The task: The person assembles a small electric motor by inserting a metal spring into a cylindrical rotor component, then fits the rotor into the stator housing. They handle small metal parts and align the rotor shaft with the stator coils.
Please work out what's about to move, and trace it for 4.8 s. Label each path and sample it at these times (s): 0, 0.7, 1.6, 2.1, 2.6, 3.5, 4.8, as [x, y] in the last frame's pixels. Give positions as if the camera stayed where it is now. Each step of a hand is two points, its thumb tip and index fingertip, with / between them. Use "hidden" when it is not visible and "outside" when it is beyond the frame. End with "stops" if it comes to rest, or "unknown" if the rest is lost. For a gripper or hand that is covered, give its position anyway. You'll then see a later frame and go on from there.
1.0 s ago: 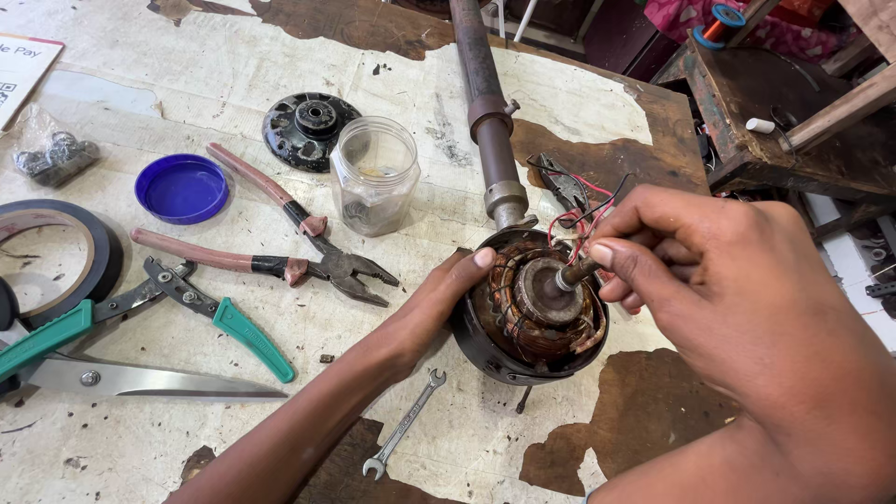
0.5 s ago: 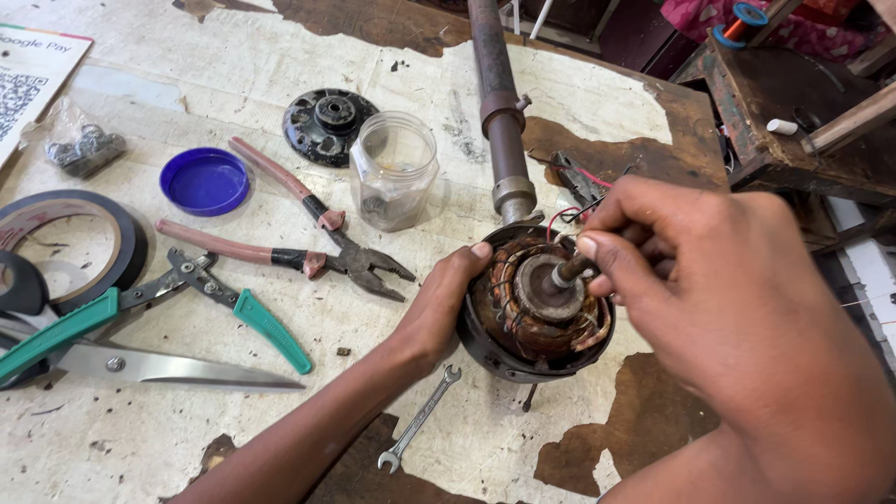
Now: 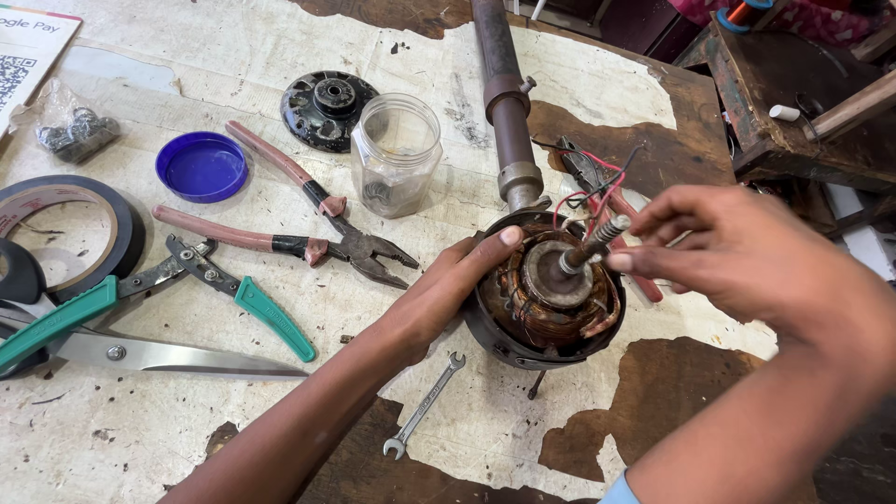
cylindrical metal rotor with threaded shaft: [561, 269] [549, 274] [547, 273] [544, 275] [540, 274] [530, 268] [542, 271]
left hand: [507, 238]/[500, 257] [513, 263]/[484, 268] [509, 262]/[481, 267] [514, 275]/[481, 272] [511, 269]/[493, 261] [500, 240]/[489, 266] [517, 252]/[482, 267]
right hand: [608, 262]/[628, 245] [571, 266]/[566, 238] [559, 257]/[565, 250] [559, 253]/[557, 226] [564, 258]/[554, 220] [566, 247]/[577, 210] [577, 226]/[580, 223]

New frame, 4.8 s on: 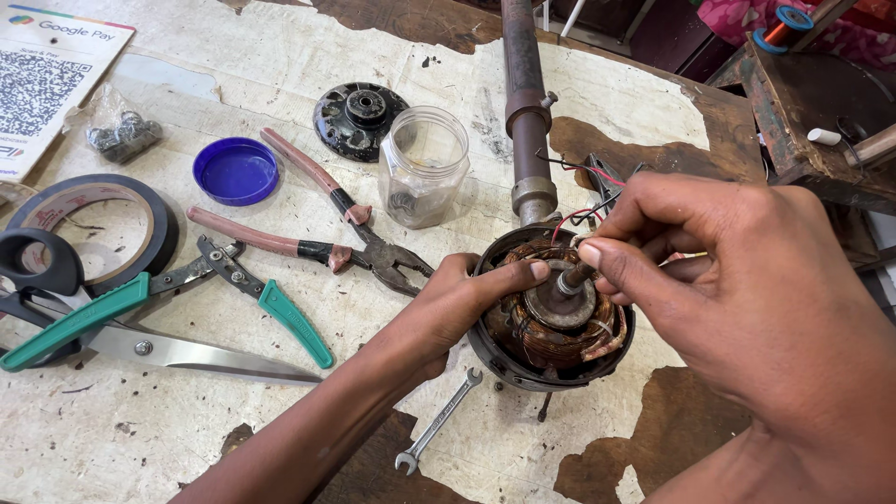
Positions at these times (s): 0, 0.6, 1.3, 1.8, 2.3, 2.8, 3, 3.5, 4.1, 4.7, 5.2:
black motor housing with copper stator coils: [550, 314] [545, 313] [539, 313] [530, 309] [533, 305] [540, 292] [540, 292] [533, 287] [528, 286] [520, 302] [530, 300]
cylindrical metal rotor with threaded shaft: [563, 290] [561, 287] [552, 294] [539, 292] [542, 290] [552, 268] [552, 266] [547, 262] [535, 264] [528, 279] [537, 280]
left hand: [538, 269]/[500, 283] [531, 287]/[498, 290] [522, 283]/[502, 282] [510, 283]/[494, 277] [514, 252]/[498, 277] [503, 233]/[502, 265] [505, 235]/[501, 261] [502, 241]/[496, 263] [488, 239]/[511, 266] [494, 231]/[516, 256] [499, 233]/[517, 263]
right hand: [602, 247]/[605, 244] [608, 289]/[620, 216] [599, 273]/[570, 231] [560, 281]/[529, 242] [571, 270]/[550, 231] [597, 236]/[577, 225] [603, 230]/[572, 211] [555, 371]/[504, 349] [550, 324]/[528, 341] [526, 351]/[505, 353] [536, 353]/[525, 312]

